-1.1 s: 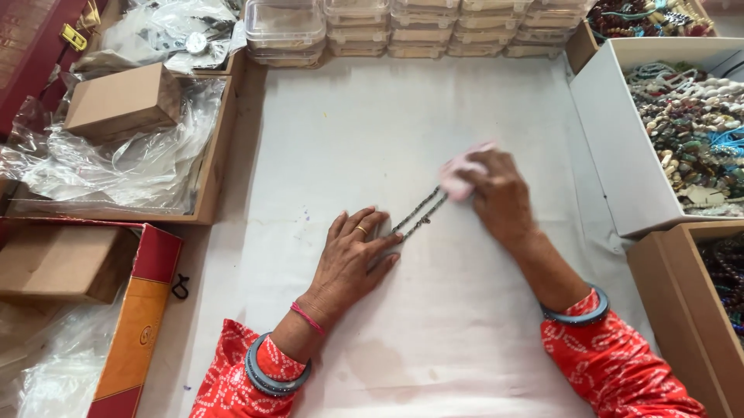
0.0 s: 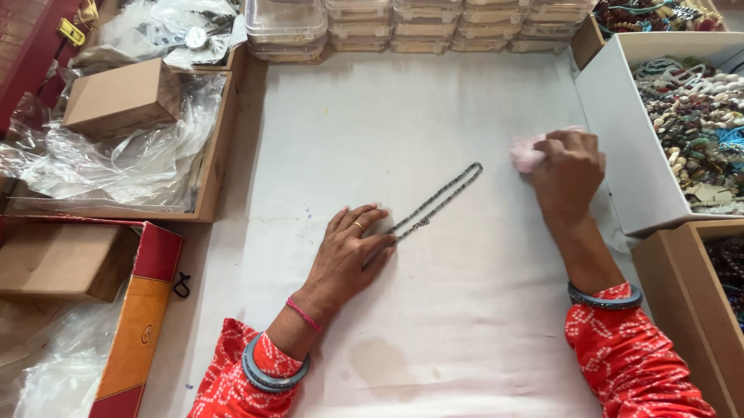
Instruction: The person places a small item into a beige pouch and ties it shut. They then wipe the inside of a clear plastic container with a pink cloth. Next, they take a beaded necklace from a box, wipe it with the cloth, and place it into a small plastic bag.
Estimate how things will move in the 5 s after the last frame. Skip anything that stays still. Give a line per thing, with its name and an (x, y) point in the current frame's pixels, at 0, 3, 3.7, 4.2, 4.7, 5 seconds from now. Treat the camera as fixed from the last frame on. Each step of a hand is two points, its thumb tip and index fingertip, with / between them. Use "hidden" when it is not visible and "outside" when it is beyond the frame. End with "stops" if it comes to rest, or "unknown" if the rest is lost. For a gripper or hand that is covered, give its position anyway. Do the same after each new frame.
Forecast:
pink cloth: (539, 151) hidden hidden hidden (552, 161) (552, 161)
small clear plastic bag: hidden hidden hidden hidden (388, 225) (410, 224)
left hand: (389, 252)/(393, 243) outside outside/(1, 401) outside (373, 204)/(375, 204) (398, 206)/(399, 205)

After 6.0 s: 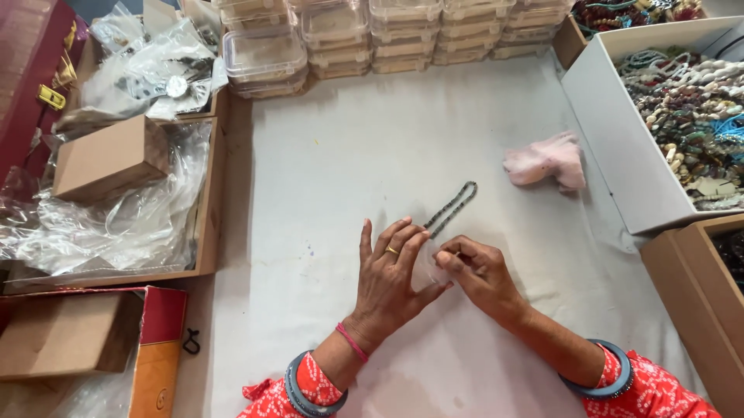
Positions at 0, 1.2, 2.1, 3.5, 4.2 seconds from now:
small clear plastic bag: (431, 262) (427, 260) (436, 261) (375, 238) (374, 239)
left hand: (448, 279)/(426, 232) (421, 266)/(413, 269) (448, 281)/(426, 230) (406, 237)/(369, 208) (405, 239)/(368, 211)
right hand: (444, 257)/(438, 259) (440, 260)/(442, 257) (445, 259)/(443, 255) (434, 239)/(433, 232) (509, 159)/(498, 151)

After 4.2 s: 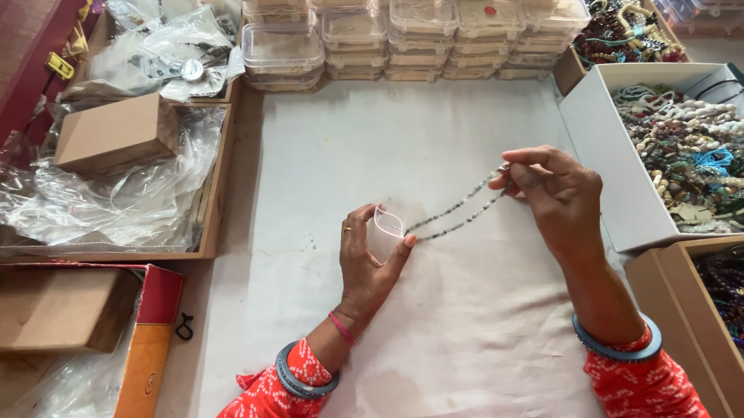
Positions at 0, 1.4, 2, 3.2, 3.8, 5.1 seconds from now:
dark beaded necklace: (460, 211) (458, 219) (457, 219) (444, 242) (428, 225) (430, 243)
small clear plastic bag: (385, 235) (406, 245) (356, 202) stops
left hand: (414, 237)/(380, 207) (431, 258)/(400, 216) (425, 249)/(413, 205) (427, 237)/(442, 240) (409, 223)/(422, 212) (435, 255)/(432, 248)
right hand: (516, 168)/(507, 160) (469, 205)/(466, 194) (459, 218)/(459, 209) (455, 242)/(447, 233) (450, 244)/(446, 235) (440, 246)/(443, 236)

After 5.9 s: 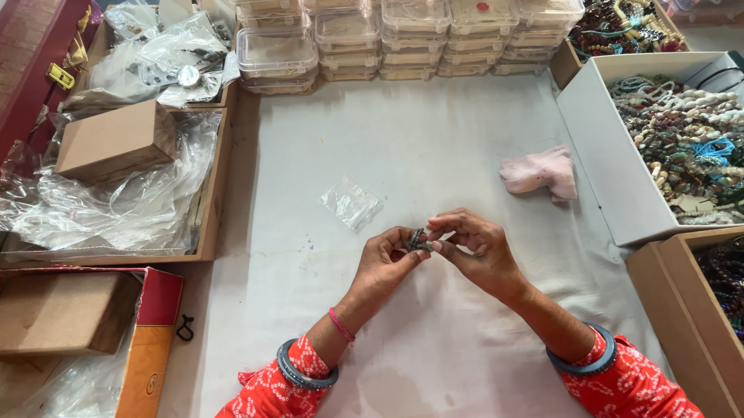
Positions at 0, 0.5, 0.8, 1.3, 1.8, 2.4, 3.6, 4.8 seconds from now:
small clear plastic bag: (351, 204) (351, 204) (351, 204) (351, 204) (351, 204) (351, 204) (364, 208) (403, 218)
left hand: (425, 251)/(425, 241) (425, 256)/(427, 243) (421, 252)/(417, 234) (416, 251)/(412, 234) (415, 253)/(413, 224) (414, 252)/(410, 223) (365, 209)/(365, 199) (400, 232)/(394, 234)
right hand: (435, 244)/(431, 222) (426, 262)/(415, 228) (426, 257)/(415, 227) (436, 239)/(426, 223) (423, 259)/(415, 227) (430, 258)/(420, 238) (437, 241)/(432, 228) (439, 234)/(430, 223)

